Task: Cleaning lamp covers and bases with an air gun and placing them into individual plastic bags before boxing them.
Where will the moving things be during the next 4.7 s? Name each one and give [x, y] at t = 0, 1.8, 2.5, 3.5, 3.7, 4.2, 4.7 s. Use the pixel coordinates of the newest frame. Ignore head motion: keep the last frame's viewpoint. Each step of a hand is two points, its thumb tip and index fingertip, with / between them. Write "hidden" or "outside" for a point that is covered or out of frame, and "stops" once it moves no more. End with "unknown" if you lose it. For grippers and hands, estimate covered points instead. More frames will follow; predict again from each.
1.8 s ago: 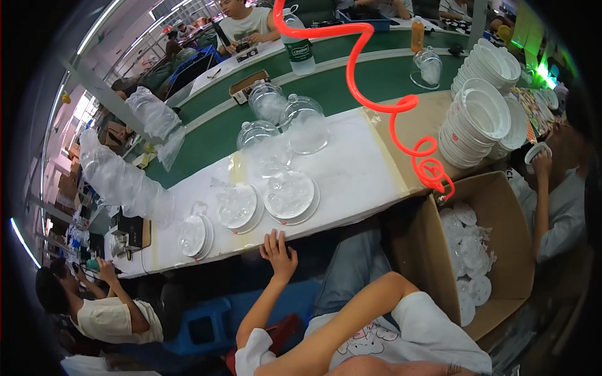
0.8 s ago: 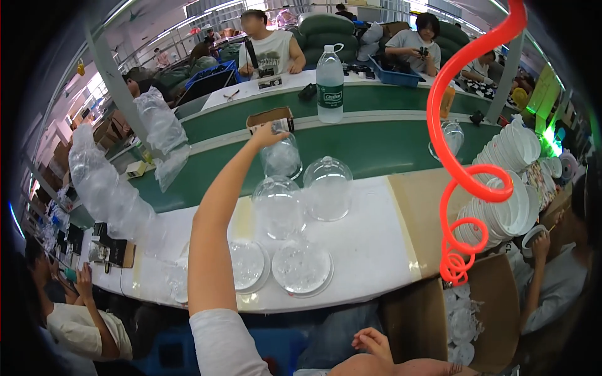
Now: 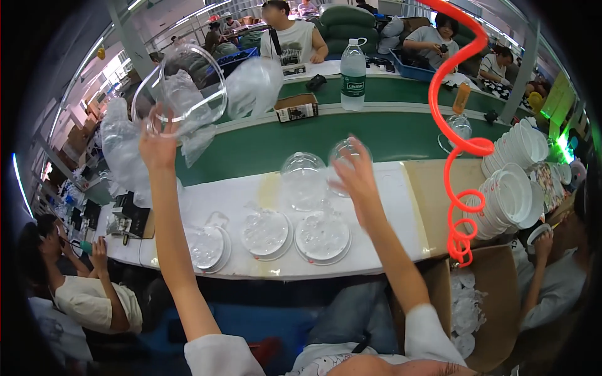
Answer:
clear dome lamp cover: [181, 92] [359, 342] [355, 329] [367, 324] [371, 322] [368, 319] [374, 321]
thin clear plastic bag: [252, 87] [361, 293] [370, 297] [357, 299] [360, 302] [353, 300] [354, 299]
left hand: [143, 120]/[154, 109] [350, 313]/[356, 305] [351, 311]/[355, 304] [345, 306]/[343, 300] [344, 305]/[345, 296] [347, 300]/[348, 299] [363, 310]/[362, 306]
right hand: [343, 168]/[353, 140] [377, 316]/[383, 301] [371, 334]/[370, 314] [391, 319]/[393, 303] [394, 317]/[395, 303] [388, 318]/[389, 305] [393, 315]/[395, 302]

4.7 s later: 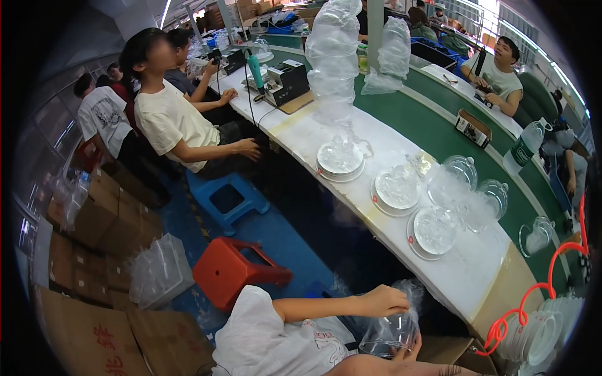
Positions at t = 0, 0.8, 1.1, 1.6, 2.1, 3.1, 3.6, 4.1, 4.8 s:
clear dome lamp cover: [390, 331] [384, 326] [377, 319] [375, 329] [361, 328] [362, 327] [374, 325] [376, 324] [377, 320]
thin clear plastic bag: [404, 299] [406, 302] [391, 297] [386, 316] [372, 315] [379, 311] [391, 313] stops
left hand: [403, 313]/[405, 309] [391, 286]/[399, 302] [370, 296]/[379, 302] [355, 336]/[370, 322] [354, 323]/[362, 307] [359, 307]/[360, 292] [367, 307]/[376, 300] [351, 310]/[356, 305] [352, 307]/[353, 306]
right hand: [406, 340]/[416, 332] [398, 342]/[408, 336] [367, 343]/[389, 338] [380, 350]/[383, 341] [348, 353]/[375, 339] [372, 342]/[376, 350] [381, 336]/[388, 349] [390, 336]/[398, 337] [383, 338]/[397, 336]

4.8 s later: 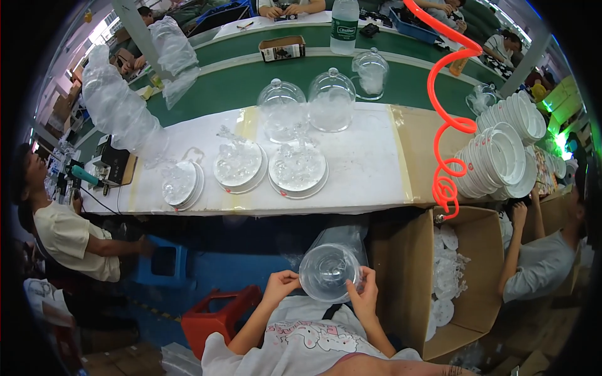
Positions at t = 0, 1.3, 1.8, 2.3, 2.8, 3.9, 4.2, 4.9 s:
clear dome lamp cover: [329, 273] [339, 266] [336, 263] [344, 266] [348, 262] [332, 279] [347, 245] [386, 122]
thin clear plastic bag: [335, 256] [330, 253] [325, 253] [331, 255] [338, 250] [333, 265] [344, 232] [393, 112]
left hand: [301, 281]/[302, 278] [311, 267]/[307, 265] [308, 264]/[309, 265] [323, 272]/[318, 268] [321, 283]/[317, 286] [304, 252]/[316, 246] [324, 224]/[326, 204] [396, 101]/[392, 91]
right hand: [348, 282]/[359, 270] [345, 283]/[356, 280] [341, 282]/[348, 279] [345, 283]/[352, 281] [347, 278]/[355, 277] [349, 283]/[358, 273] [393, 270]/[393, 262] [380, 281]/[378, 277]

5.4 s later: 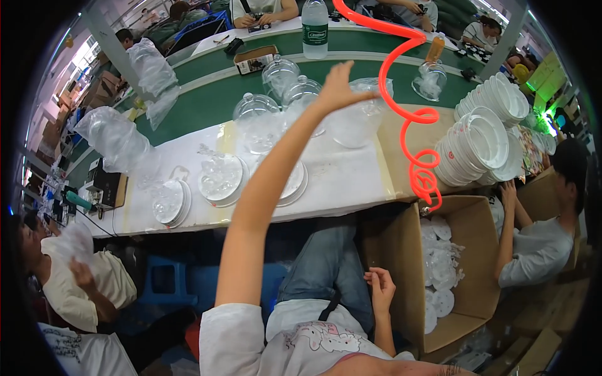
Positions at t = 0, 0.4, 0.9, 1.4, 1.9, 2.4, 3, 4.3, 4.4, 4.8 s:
clear dome lamp cover: [280, 77] [280, 77] [262, 72] [255, 78] [239, 68] [229, 41] [292, 263] [320, 284] stops
thin clear plastic bag: [280, 84] [280, 84] [280, 84] [256, 72] [260, 62] [263, 2] [348, 222] [340, 252] [352, 252] [349, 247]
left hand: [375, 99]/[352, 59] [265, 60]/[255, 43] [269, 64]/[263, 58] [238, 66]/[234, 72] [209, 72]/[211, 80] [198, 60]/[208, 63] [258, 225]/[263, 222] [328, 272]/[330, 273] [326, 268]/[332, 270] [315, 257]/[323, 253]
right hand: [375, 273]/[372, 269] [380, 270]/[378, 267] [376, 261]/[373, 258] [375, 259]/[373, 256] [378, 260]/[376, 256] [319, 113]/[356, 71] [356, 229]/[351, 215] [352, 277]/[352, 266] [366, 268]/[366, 254] [371, 259]/[362, 250]

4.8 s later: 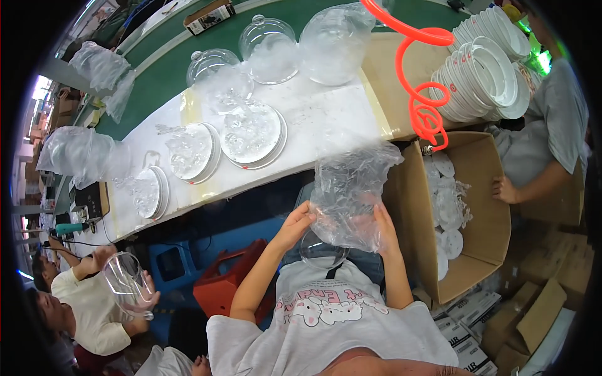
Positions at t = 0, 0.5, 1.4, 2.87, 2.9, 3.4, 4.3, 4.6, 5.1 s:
thin clear plastic bag: [350, 196] [337, 195] [327, 200] [327, 219] [332, 218] [356, 258] [356, 261] stops
left hand: [314, 214]/[322, 208] [298, 205]/[304, 203] [309, 237]/[309, 218] [314, 228]/[320, 215] [313, 229]/[321, 217] [288, 237]/[317, 208] [301, 237]/[300, 238] [302, 240]/[303, 243] [305, 242]/[313, 246]
right hand: [376, 208]/[364, 198] [358, 217]/[355, 199] [371, 221]/[348, 217] [324, 202]/[319, 199] [333, 196]/[329, 195] [345, 230]/[341, 231] [349, 225]/[343, 226] [351, 227]/[345, 227] [353, 241]/[346, 233]

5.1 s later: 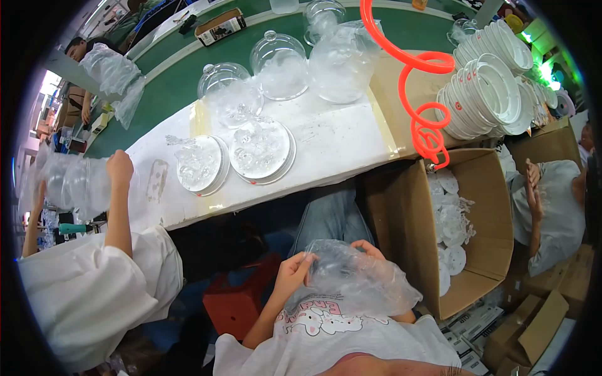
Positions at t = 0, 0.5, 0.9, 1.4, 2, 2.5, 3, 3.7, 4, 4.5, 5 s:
clear dome lamp cover: [332, 268] [331, 268] [331, 267] [330, 263] [330, 268] [332, 266] [329, 264] [326, 256] [329, 271] [321, 280] [307, 286]
thin clear plastic bag: [358, 280] [358, 276] [357, 274] [353, 259] [358, 276] [355, 278] [350, 270] [356, 247] [353, 256] [324, 269] [305, 273]
left hand: [310, 258]/[318, 261] [307, 264]/[310, 273] [306, 270]/[306, 270] [299, 258]/[299, 265] [302, 275]/[301, 275] [305, 277]/[302, 274] [301, 267]/[303, 265] [305, 243]/[307, 244] [297, 242]/[299, 241] [280, 239]/[282, 238] [267, 253]/[271, 250]
right hand: [358, 258]/[351, 250] [348, 254]/[349, 247] [349, 250]/[349, 244] [348, 247]/[345, 247] [351, 257]/[349, 251] [355, 251]/[357, 256] [349, 241]/[348, 246] [356, 229]/[354, 233] [357, 222]/[359, 230] [349, 224]/[349, 228] [340, 244]/[335, 240]

